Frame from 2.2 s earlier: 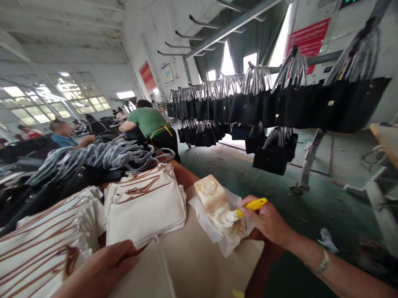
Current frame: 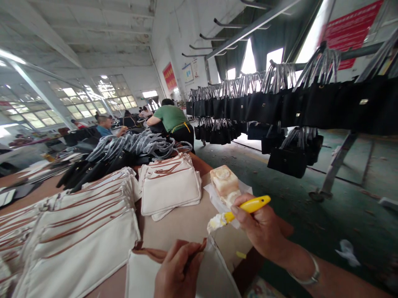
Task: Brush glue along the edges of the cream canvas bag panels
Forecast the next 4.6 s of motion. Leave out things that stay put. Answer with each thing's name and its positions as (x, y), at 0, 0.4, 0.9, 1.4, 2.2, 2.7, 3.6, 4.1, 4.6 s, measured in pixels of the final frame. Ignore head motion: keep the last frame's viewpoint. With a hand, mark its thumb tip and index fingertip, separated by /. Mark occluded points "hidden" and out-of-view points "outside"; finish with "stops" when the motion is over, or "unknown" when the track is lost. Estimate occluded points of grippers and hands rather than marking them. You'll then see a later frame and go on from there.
yellow-handled glue brush: (238, 214) (236, 227) (247, 213) (255, 200) (232, 212) (233, 210) (216, 212) (218, 212) (215, 215)
cream canvas bag panel with brown trim: (180, 275) (178, 284) (185, 286) (174, 284) (184, 272) (192, 275) (203, 282) (207, 292) (206, 295)
left hand: (200, 252)/(204, 250) (206, 272)/(212, 267) (205, 263)/(206, 270) (133, 272)/outside (169, 257)/(170, 257) (183, 240)/(181, 244) (200, 252)/(200, 255) (209, 265)/(205, 271) (211, 266)/(206, 274)
right hand: (235, 208)/(235, 213) (234, 214)/(238, 219) (244, 200)/(246, 203) (256, 187)/(260, 193) (230, 201)/(236, 208) (233, 198)/(237, 202) (213, 208)/(214, 213) (214, 208)/(216, 211) (212, 211)/(213, 212)

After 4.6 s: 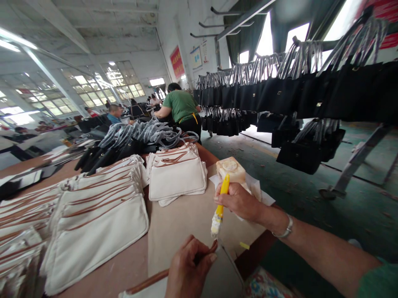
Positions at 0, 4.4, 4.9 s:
yellow-handled glue brush: (220, 207) (278, 184) (251, 186)
cream canvas bag panel with brown trim: (208, 280) (91, 225) (91, 225)
cream canvas bag panel with brown trim: (177, 179) (158, 207) (182, 225)
left hand: (214, 254)/(209, 261) (177, 204)/(178, 209) unknown
right hand: (217, 203)/(218, 204) (274, 179)/(272, 183) (249, 186)/(246, 187)

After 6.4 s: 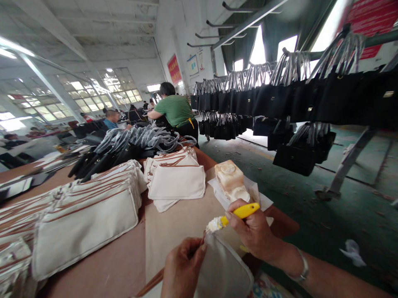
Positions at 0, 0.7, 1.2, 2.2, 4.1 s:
yellow-handled glue brush: (231, 217) (240, 221) (240, 233) (250, 202) (221, 227)
cream canvas bag panel with brown trim: (218, 269) (219, 282) (221, 289) (180, 291) outside
left hand: (206, 245)/(206, 246) (216, 270)/(217, 273) (215, 270)/(219, 274) unknown
right hand: (229, 214)/(230, 219) (236, 211)/(240, 217) (231, 231)/(238, 236) (251, 188)/(255, 193) (215, 215)/(219, 220)

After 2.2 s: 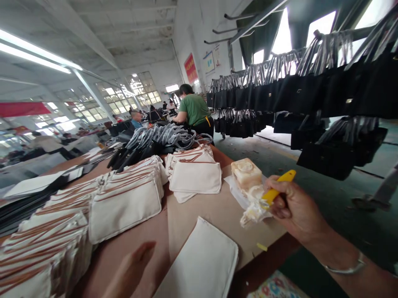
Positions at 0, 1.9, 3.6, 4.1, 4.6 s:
yellow-handled glue brush: (269, 197) (238, 218) hidden hidden (303, 224)
cream canvas bag panel with brown trim: (202, 265) (223, 282) (124, 208) stops
cream canvas bag panel with brown trim: (196, 177) (196, 177) (198, 170) (198, 178) (195, 235)
right hand: (270, 184)/(274, 189) (233, 207)/(236, 211) unknown

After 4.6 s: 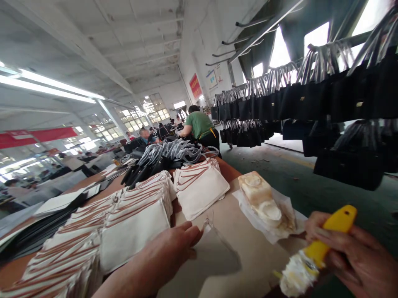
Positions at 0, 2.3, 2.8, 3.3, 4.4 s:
yellow-handled glue brush: (318, 250) (266, 256) (295, 214) (277, 199) (278, 211)
cream canvas bag panel with brown trim: (202, 258) hidden (217, 276) (208, 253) (223, 269)
right hand: (314, 228)/(315, 237) (261, 253)/(267, 262) (288, 207)/(290, 215) (276, 201)/(276, 203) (277, 201)/(278, 205)

